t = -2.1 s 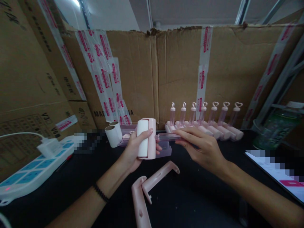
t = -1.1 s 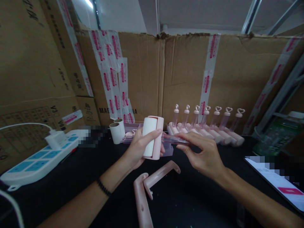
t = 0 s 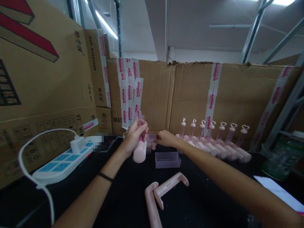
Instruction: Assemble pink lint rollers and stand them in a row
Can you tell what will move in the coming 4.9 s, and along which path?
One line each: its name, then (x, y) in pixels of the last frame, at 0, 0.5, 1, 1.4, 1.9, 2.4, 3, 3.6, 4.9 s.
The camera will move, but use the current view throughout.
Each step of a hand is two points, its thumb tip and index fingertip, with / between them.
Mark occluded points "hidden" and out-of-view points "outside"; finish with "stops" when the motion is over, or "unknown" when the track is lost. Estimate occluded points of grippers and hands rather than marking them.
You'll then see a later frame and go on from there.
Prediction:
pink lint roller with white roll: (140, 149) (147, 158) (146, 147) (145, 149) (146, 151) (145, 148) (143, 149) (142, 148) (157, 138)
clear pink tube handle: (141, 124) (158, 129) (172, 147) hidden hidden hidden hidden hidden (140, 128)
pink heart-loop cap: hidden (165, 126) (182, 147) (185, 151) (185, 153) (186, 151) (186, 151) (183, 148) (127, 121)
left hand: (149, 124)/(146, 125) (166, 134)/(162, 134) (182, 155)/(177, 155) (183, 158)/(176, 154) (183, 161)/(178, 152) (183, 159)/(179, 145) (184, 160)/(176, 151) (183, 155)/(176, 149) (143, 121)/(145, 126)
right hand: (153, 139)/(156, 139) (167, 124)/(169, 130) (184, 145)/(185, 154) (186, 147)/(187, 158) (185, 149)/(188, 160) (188, 147)/(187, 159) (188, 147)/(187, 158) (184, 142)/(184, 153) (174, 167)/(175, 150)

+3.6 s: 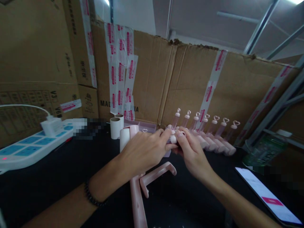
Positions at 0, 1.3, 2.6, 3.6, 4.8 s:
pink lint roller with white roll: (128, 136) (147, 126) (161, 149) (164, 129) (164, 131)
clear pink tube handle: hidden (127, 113) (148, 128) (165, 120) (165, 121)
pink heart-loop cap: (174, 139) (112, 104) (143, 109) (168, 110) (168, 111)
translucent purple roller cover: (167, 153) (158, 148) (160, 156) hidden (164, 135)
left hand: (174, 146)/(166, 139) (131, 105)/(133, 112) (154, 120)/(156, 120) (136, 113)/(136, 113) (121, 113)/(120, 110)
right hand: (177, 132)/(175, 144) (162, 158)/(165, 140) (165, 161)/(169, 126) (156, 142)/(161, 132) (136, 143)/(138, 138)

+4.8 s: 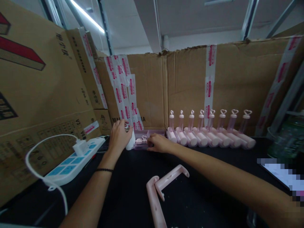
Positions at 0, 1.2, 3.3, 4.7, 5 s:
white adhesive roll: (130, 139) (125, 134) (131, 132) (135, 130) (137, 129)
left hand: (130, 126)/(129, 124) (128, 128)/(120, 128) (126, 126)/(126, 125) (134, 125)/(126, 129) (135, 125)/(129, 128)
right hand: (148, 150)/(149, 145) (152, 142)/(152, 141) (154, 142)/(148, 142) (149, 132)/(144, 131) (150, 129)/(148, 126)

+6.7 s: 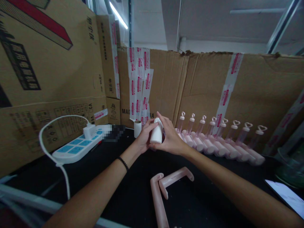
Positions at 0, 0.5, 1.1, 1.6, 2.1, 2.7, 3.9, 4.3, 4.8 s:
white adhesive roll: (157, 132) (160, 132) (153, 132) (157, 134) (160, 135) (164, 134) (165, 138) (164, 136) (167, 139)
pink U-shaped roller frame: (175, 177) (175, 177) (171, 179) (181, 139) (167, 133) (170, 132) (170, 142) (169, 140) (174, 141)
left hand: (160, 124)/(157, 121) (162, 124)/(157, 123) (155, 122)/(154, 122) (155, 123)/(157, 125) (156, 125)/(157, 127) (162, 125)/(165, 123) (171, 128)/(172, 124) (168, 127)/(168, 119) (170, 129)/(167, 116)
right hand: (151, 147)/(158, 112) (154, 148)/(158, 111) (175, 183)/(173, 171) (173, 134)/(173, 136) (168, 126)/(160, 127) (173, 124)/(170, 123) (172, 124)/(170, 128) (170, 121)/(167, 125) (174, 121)/(170, 123)

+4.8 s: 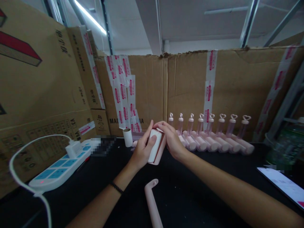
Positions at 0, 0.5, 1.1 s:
white adhesive roll: (154, 146) (153, 145) (160, 138)
pink U-shaped roller frame: (161, 147) (159, 147) (153, 142)
left hand: (156, 135)/(153, 122) (156, 135)/(153, 122) (153, 132)/(155, 131)
right hand: (159, 126)/(156, 129) (161, 124)/(156, 127) (152, 131)/(154, 123)

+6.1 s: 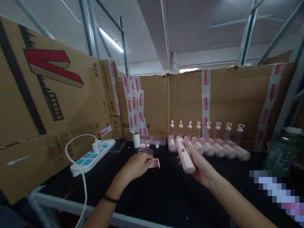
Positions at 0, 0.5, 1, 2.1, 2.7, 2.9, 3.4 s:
white adhesive roll: (189, 154) (162, 137) (134, 132) (152, 145) stops
pink U-shaped roller frame: (184, 155) (157, 137) (129, 135) (158, 146) (159, 147) stops
clear pink tube handle: (146, 151) hidden hidden (170, 145) (172, 146) stops
right hand: (183, 143)/(180, 147) (162, 131)/(161, 129) unknown

